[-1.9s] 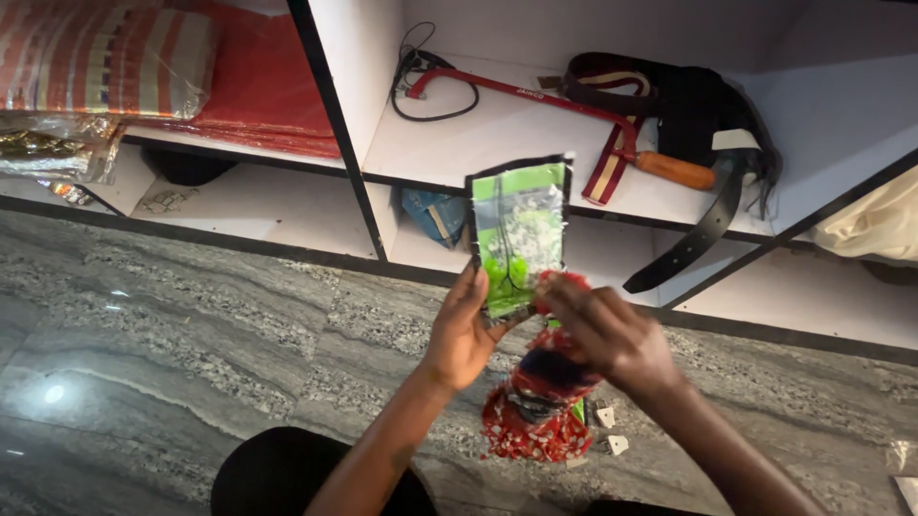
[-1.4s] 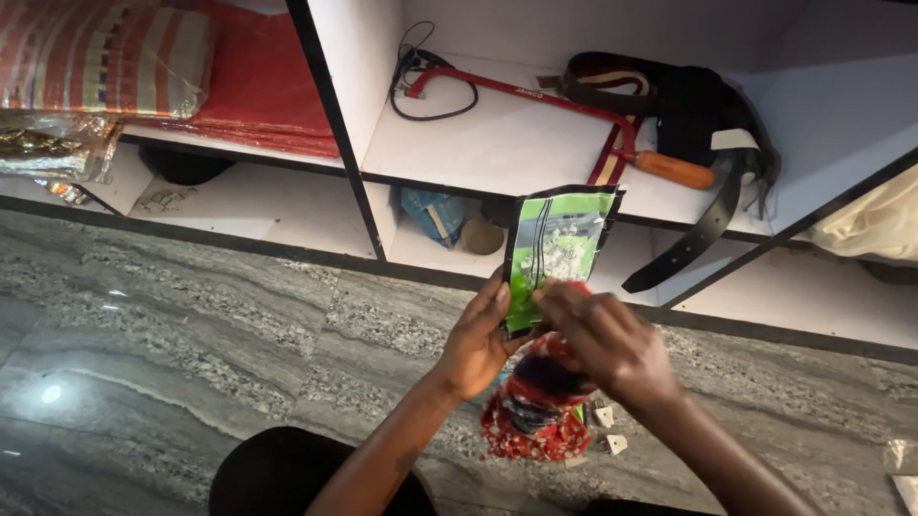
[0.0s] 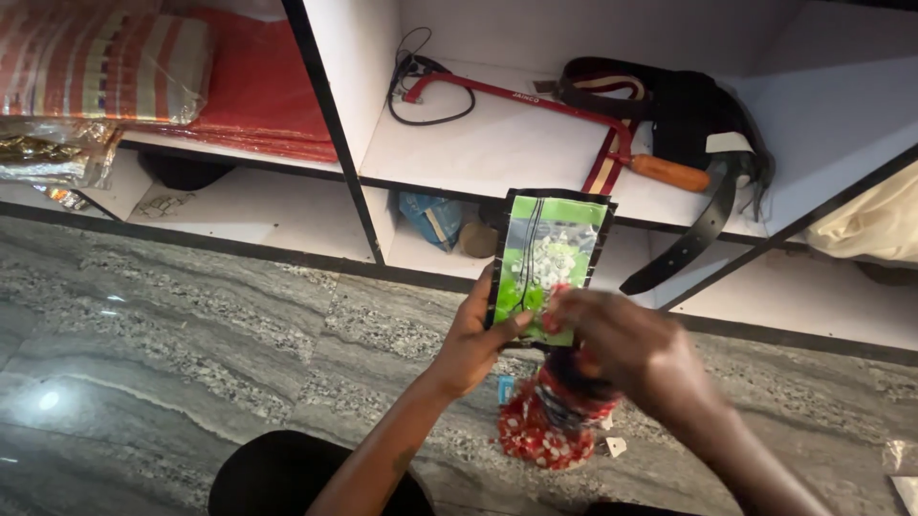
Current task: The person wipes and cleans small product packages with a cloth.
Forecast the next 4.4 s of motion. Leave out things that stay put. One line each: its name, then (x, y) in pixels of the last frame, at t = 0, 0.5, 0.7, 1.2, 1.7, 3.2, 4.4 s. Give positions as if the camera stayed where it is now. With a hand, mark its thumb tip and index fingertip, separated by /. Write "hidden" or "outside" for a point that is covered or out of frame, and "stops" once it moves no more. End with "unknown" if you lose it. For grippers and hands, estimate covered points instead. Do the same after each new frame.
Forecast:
green and black plastic packet: (549, 265) (568, 283) (571, 299) (580, 308) (589, 310) (568, 279) (545, 262)
red and navy patterned cloth: (562, 390) (560, 392) (574, 377) (569, 388) (565, 392) (540, 386) (548, 377)
left hand: (526, 318)/(520, 261) (537, 330)/(539, 281) (546, 341)/(547, 287) (556, 350)/(563, 297) (560, 351)/(567, 297) (529, 347)/(531, 273) (520, 340)/(517, 272)
right hand: (568, 331)/(551, 312) (587, 326)/(563, 308) (621, 285)/(617, 255) (598, 295)/(601, 269) (603, 304)/(588, 285) (538, 369)/(526, 329) (566, 340)/(542, 301)

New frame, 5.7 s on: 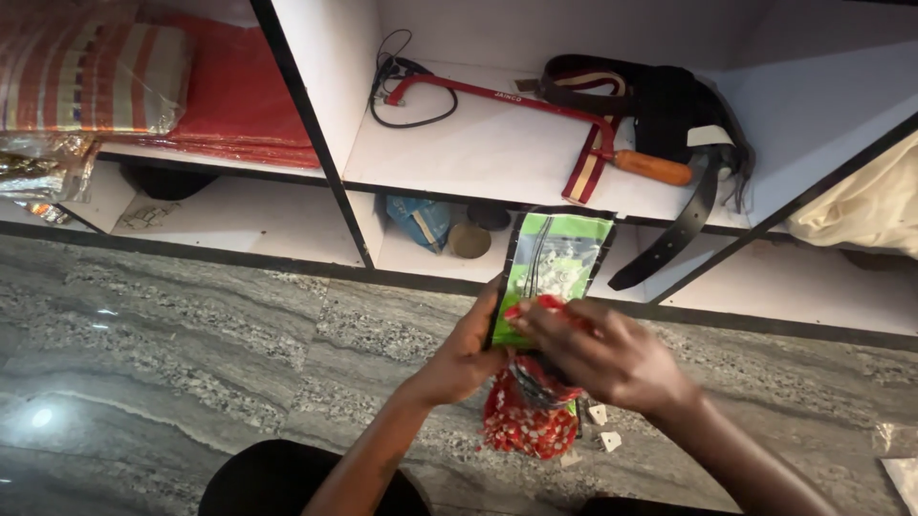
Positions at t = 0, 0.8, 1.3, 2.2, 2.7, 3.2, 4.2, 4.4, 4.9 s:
green and black plastic packet: (549, 275) (548, 274) (515, 252) (555, 291) (558, 301) (559, 288) (547, 272) (537, 267) (514, 252)
red and navy patterned cloth: (534, 387) (533, 381) (532, 385) (560, 374) (557, 376) (550, 376) (522, 388) (550, 363) (543, 370)
left hand: (516, 353)/(517, 276) (515, 354)/(512, 271) (492, 346)/(478, 252) (507, 372)/(525, 284) (510, 375)/(538, 300) (505, 365)/(531, 283) (509, 353)/(520, 279) (493, 351)/(508, 266) (482, 342)/(477, 252)
right hand: (542, 342)/(518, 330) (561, 326)/(514, 317) (582, 319)/(517, 327) (599, 308)/(594, 260) (597, 301)/(570, 264) (583, 333)/(556, 290) (546, 349)/(505, 339) (592, 324)/(562, 277) (586, 334)/(550, 300)

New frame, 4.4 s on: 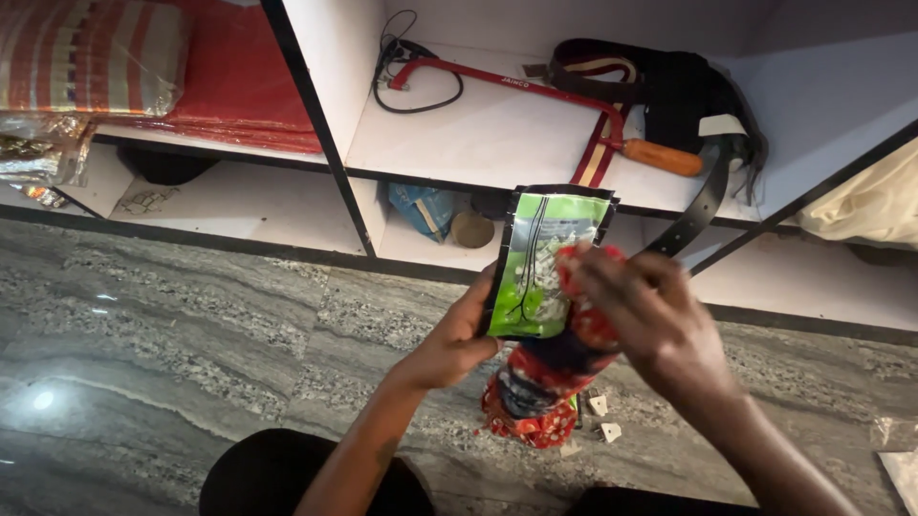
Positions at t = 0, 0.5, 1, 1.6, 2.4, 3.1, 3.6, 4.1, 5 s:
green and black plastic packet: (545, 261) (522, 245) (538, 255) (555, 266) (549, 261) (567, 288) (572, 284) (546, 261) (524, 247)
red and navy patterned cloth: (556, 358) (549, 365) (558, 356) (545, 373) (544, 369) (570, 361) (547, 374) (552, 370) (554, 360)
left hand: (499, 345)/(516, 260) (487, 336)/(483, 245) (497, 344)/(498, 250) (507, 351)/(520, 262) (504, 345)/(517, 256) (534, 365)/(552, 280) (522, 358)/(545, 282) (501, 343)/(518, 258) (489, 335)/(489, 243)
right hand: (600, 319)/(572, 272) (593, 330)/(558, 295) (609, 302)/(588, 263) (578, 319)/(549, 296) (578, 343)/(549, 307) (591, 306)/(572, 260) (568, 333)/(538, 306) (580, 325)/(545, 303) (594, 319)/(564, 290)

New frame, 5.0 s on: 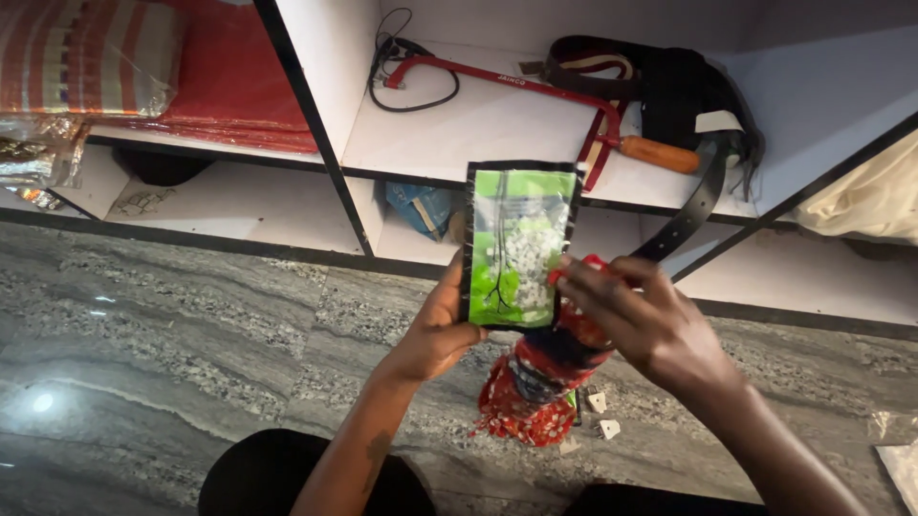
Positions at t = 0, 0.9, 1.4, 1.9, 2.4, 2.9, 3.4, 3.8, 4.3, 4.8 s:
green and black plastic packet: (519, 245) (558, 278) (556, 274) (536, 252) (530, 261) (545, 280) (541, 275) (533, 269) (509, 253) (500, 248)
red and navy patterned cloth: (551, 358) (548, 366) (543, 367) (531, 368) (531, 365) (549, 355) (535, 362) (546, 356) (532, 361) (528, 362)
left hand: (486, 334)/(484, 242) (511, 356)/(531, 276) (509, 353)/(527, 271) (498, 337)/(500, 251) (513, 320)/(516, 277) (527, 336)/(529, 267) (525, 334)/(514, 258) (515, 330)/(510, 260) (497, 317)/(478, 239) (496, 311)/(476, 239)
right hand: (590, 317)/(560, 288) (573, 320)/(546, 273) (569, 302)/(542, 268) (549, 339)/(522, 305) (547, 329)/(517, 296) (579, 277)/(571, 229) (560, 296)/(544, 247) (571, 290)/(562, 244) (566, 320)/(530, 286) (548, 313)/(532, 289)

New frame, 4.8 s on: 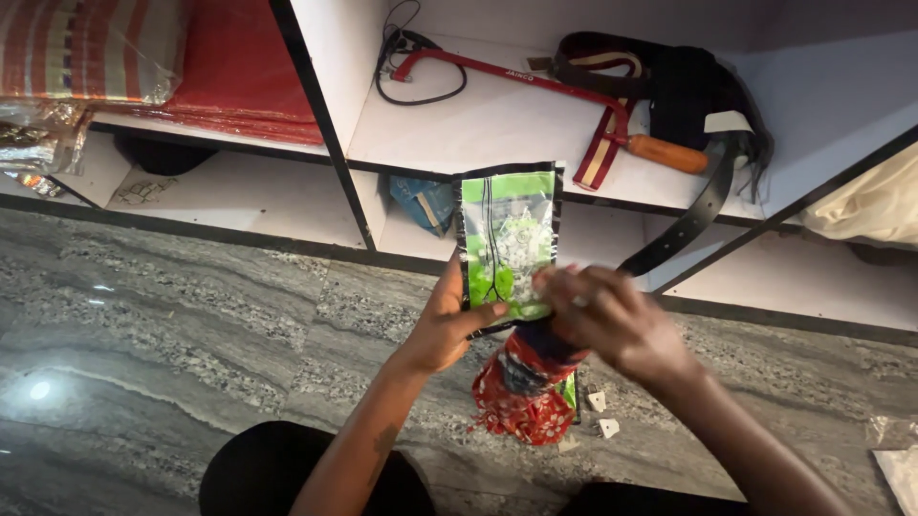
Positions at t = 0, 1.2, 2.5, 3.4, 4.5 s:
green and black plastic packet: (508, 245) (547, 268) (507, 241) (544, 269) (520, 261)
red and navy patterned cloth: (534, 360) (526, 382) (524, 370) (536, 365) (569, 347)
left hand: (502, 308)/(483, 235) (525, 355)/(520, 255) (495, 316)/(477, 227) (526, 327)/(517, 252) (503, 295)/(497, 238)
right hand: (554, 311)/(540, 287) (531, 340)/(509, 329) (538, 336)/(517, 321) (549, 292)/(540, 287) (619, 247)/(591, 235)

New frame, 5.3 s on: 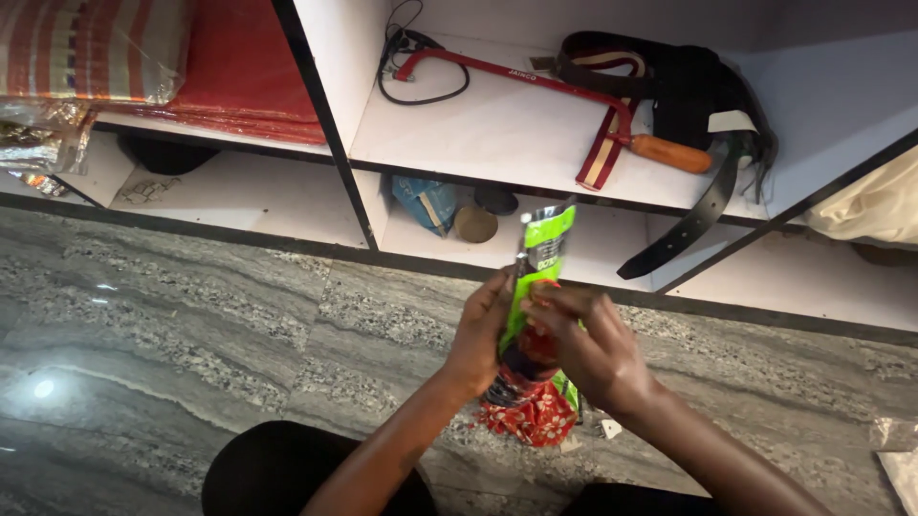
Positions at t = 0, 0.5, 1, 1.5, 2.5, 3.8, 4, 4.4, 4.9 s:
green and black plastic packet: (536, 275) (530, 256) (533, 257) (518, 246) (542, 260) (556, 277) (558, 283) (552, 273) (544, 264)
red and navy patterned cloth: (529, 374) (528, 364) (537, 362) (531, 362) (524, 375) (550, 366) (555, 354) (554, 350) (549, 350)
left hand: (508, 287)/(532, 275) (484, 280)/(520, 264) (481, 280)/(516, 268) (473, 288)/(491, 255) (461, 269)/(527, 267) (538, 308)/(543, 266) (544, 313)/(548, 273) (534, 307)/(539, 263) (521, 304)/(524, 257)
right hand: (546, 328)/(533, 310) (536, 321)/(525, 267) (558, 287)/(549, 275) (553, 307)/(541, 283) (540, 335)/(515, 333) (567, 290)/(550, 258) (587, 284)/(568, 239) (584, 270)/(583, 240) (596, 270)/(586, 244)

